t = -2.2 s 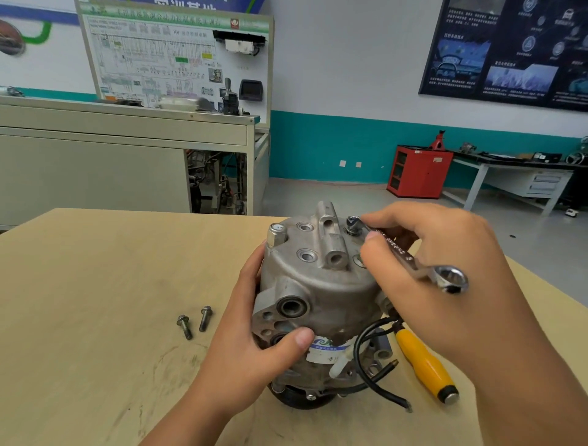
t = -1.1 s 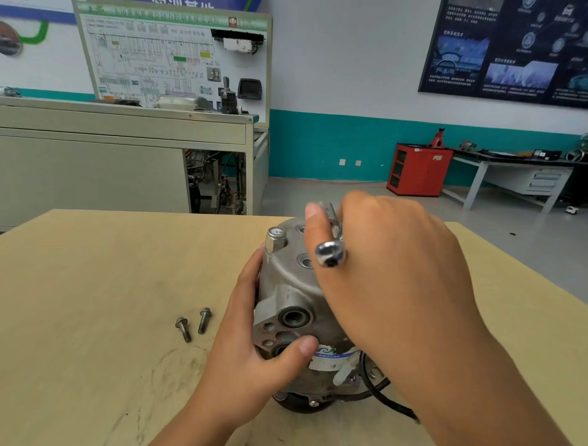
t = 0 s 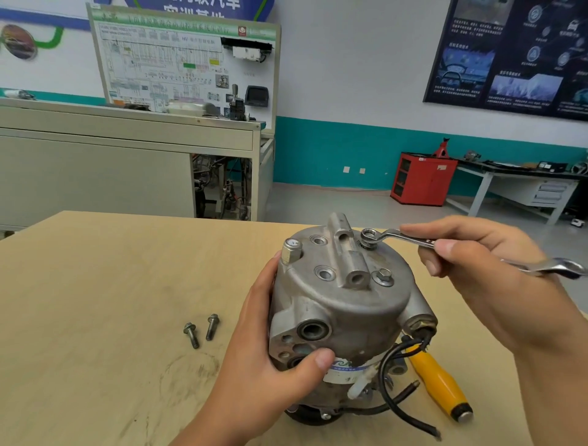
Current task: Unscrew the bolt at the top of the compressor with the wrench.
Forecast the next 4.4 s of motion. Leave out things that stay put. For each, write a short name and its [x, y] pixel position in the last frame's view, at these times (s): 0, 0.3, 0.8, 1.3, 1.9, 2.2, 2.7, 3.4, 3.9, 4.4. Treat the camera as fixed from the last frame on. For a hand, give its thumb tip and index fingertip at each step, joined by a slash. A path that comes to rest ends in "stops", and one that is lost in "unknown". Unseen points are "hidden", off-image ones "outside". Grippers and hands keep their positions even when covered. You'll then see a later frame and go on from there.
silver offset ring wrench: [450, 248] [457, 236] [400, 215] [308, 208] [355, 272] [346, 259] [415, 164] [395, 200] [408, 203] [389, 211]
left hand: [335, 362]/[292, 253] [336, 362]/[290, 253] [331, 362]/[293, 254] [346, 365]/[296, 251] [334, 356]/[298, 251] [333, 359]/[300, 255] [333, 365]/[294, 254] [334, 366]/[293, 255] [341, 365]/[297, 253] [352, 368]/[298, 251]
right hand: [433, 245]/[394, 230] [427, 234]/[419, 210] [396, 199]/[389, 203] [302, 212]/[287, 206] [321, 220]/[312, 241] [336, 192]/[325, 233] [420, 135]/[395, 164] [395, 172]/[394, 166] [438, 165]/[433, 192] [384, 178]/[388, 182]

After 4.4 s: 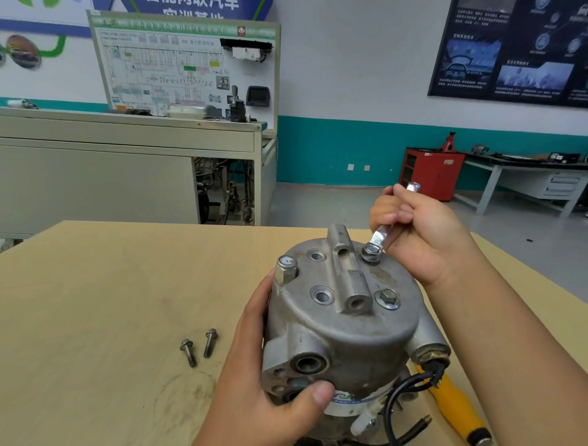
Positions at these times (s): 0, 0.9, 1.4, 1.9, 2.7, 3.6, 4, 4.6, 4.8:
silver offset ring wrench: [393, 219] [338, 209] [290, 236] [409, 306] [375, 220] [419, 299] [461, 249] [303, 210] [318, 253]
hex flange bolt: [371, 255] [372, 253] [376, 254] [383, 255] [373, 256] [368, 254] [372, 254] [361, 252] [355, 252]
left hand: [353, 411]/[291, 271] [355, 424]/[294, 270] [346, 419]/[289, 273] [353, 410]/[293, 269] [333, 401]/[289, 276] [340, 404]/[284, 267] [344, 397]/[288, 269] [345, 407]/[287, 269] [346, 399]/[292, 269]
right hand: [388, 183]/[392, 188] [306, 192]/[297, 198] [272, 234]/[252, 237] [410, 297]/[370, 290] [350, 195]/[356, 195] [415, 277]/[381, 274] [507, 238]/[477, 231] [282, 215]/[279, 213] [291, 270]/[302, 265]

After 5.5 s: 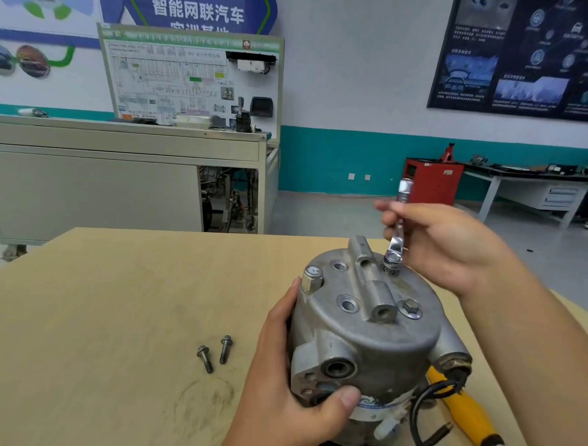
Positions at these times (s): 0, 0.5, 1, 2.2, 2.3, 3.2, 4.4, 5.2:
silver offset ring wrench: [400, 223] [339, 256] [479, 256] [459, 296] [483, 299] [350, 252] [333, 250] [421, 218]
hex flange bolt: [392, 265] [393, 264] [393, 264] [391, 263] [391, 264] hidden hidden [404, 257]
left hand: [375, 406]/[314, 280] [378, 399]/[314, 277] [369, 405]/[308, 280] [364, 397]/[308, 278] [362, 394]/[309, 280] [367, 396]/[312, 281] [377, 408]/[319, 277] [406, 269]/[414, 230]
right hand: [386, 207]/[373, 209] [331, 263]/[327, 261] [476, 252]/[462, 243] [435, 269]/[409, 263] [459, 278]/[423, 266] [329, 273]/[346, 270] [339, 260]/[334, 259] [419, 204]/[414, 198]

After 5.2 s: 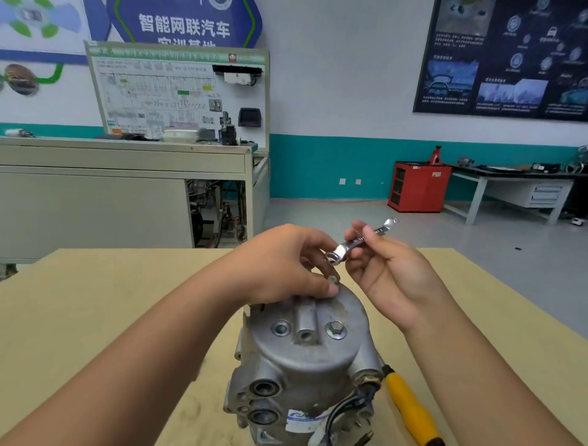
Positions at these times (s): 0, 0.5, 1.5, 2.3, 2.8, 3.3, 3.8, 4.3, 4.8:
silver offset ring wrench: [361, 240] [400, 249] [407, 295] [424, 334] [414, 299] [374, 285] [305, 274] [293, 276] [305, 252]
hex flange bolt: [333, 281] [333, 260] hidden hidden [159, 384] stops
hex flange bolt: [336, 328] [336, 328] [336, 328] [336, 328] [350, 312] [353, 315] [341, 326] [338, 327] [336, 328]
left hand: [341, 290]/[348, 254] [349, 258]/[357, 247] [169, 359]/[162, 371] [219, 316]/[230, 274] [282, 315]/[289, 308] [279, 314]/[287, 311] [272, 313]/[285, 306] stops
right hand: [360, 228]/[354, 223] [395, 234]/[393, 230] [401, 280]/[402, 285] [409, 318]/[408, 320] [411, 283]/[405, 277] [373, 249]/[359, 269] [264, 253]/[287, 263] [257, 261]/[276, 273] [262, 224]/[271, 243]

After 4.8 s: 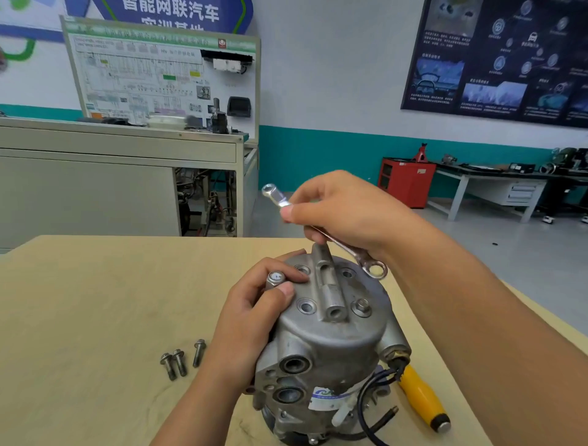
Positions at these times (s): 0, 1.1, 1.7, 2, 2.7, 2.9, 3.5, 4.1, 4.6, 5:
silver offset ring wrench: [323, 233] [441, 300] [328, 256] [307, 258] [428, 267] [436, 296] [396, 272] [306, 263] [316, 255] [311, 252]
right hand: [280, 204]/[288, 223] [455, 284]/[469, 283] [287, 235]/[281, 230] [256, 220]/[271, 252] [433, 246]/[447, 246] [449, 284]/[474, 281] [400, 250]/[390, 254] [253, 256]/[252, 245] [261, 215]/[273, 236] [255, 211]/[265, 238]

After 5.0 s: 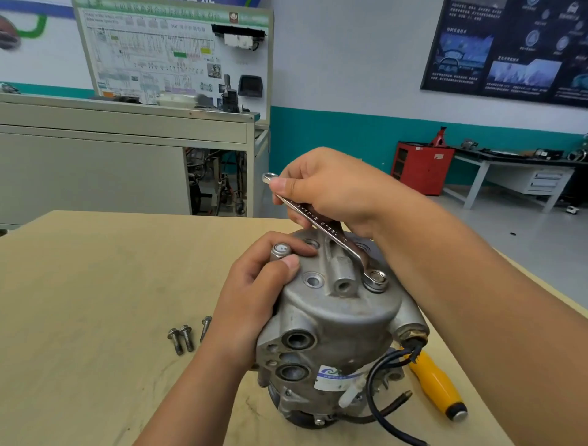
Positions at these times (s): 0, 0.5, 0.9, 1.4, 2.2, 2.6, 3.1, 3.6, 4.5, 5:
silver offset ring wrench: [324, 227] [361, 191] [509, 304] [434, 374] [386, 237] [363, 222] [415, 200] [548, 387] [505, 323] [362, 230]
hex flange bolt: [376, 280] [384, 286] [384, 286] [391, 305] [377, 277] [384, 284] [388, 293] [388, 293] [385, 286] [380, 273]
right hand: [265, 180]/[275, 210] [376, 131]/[382, 139] [566, 303]/[485, 278] [427, 412]/[391, 371] [363, 215]/[366, 220] [336, 191]/[339, 208] [422, 177]/[420, 196] [517, 297]/[477, 312] [473, 252]/[464, 308] [328, 206]/[334, 226]

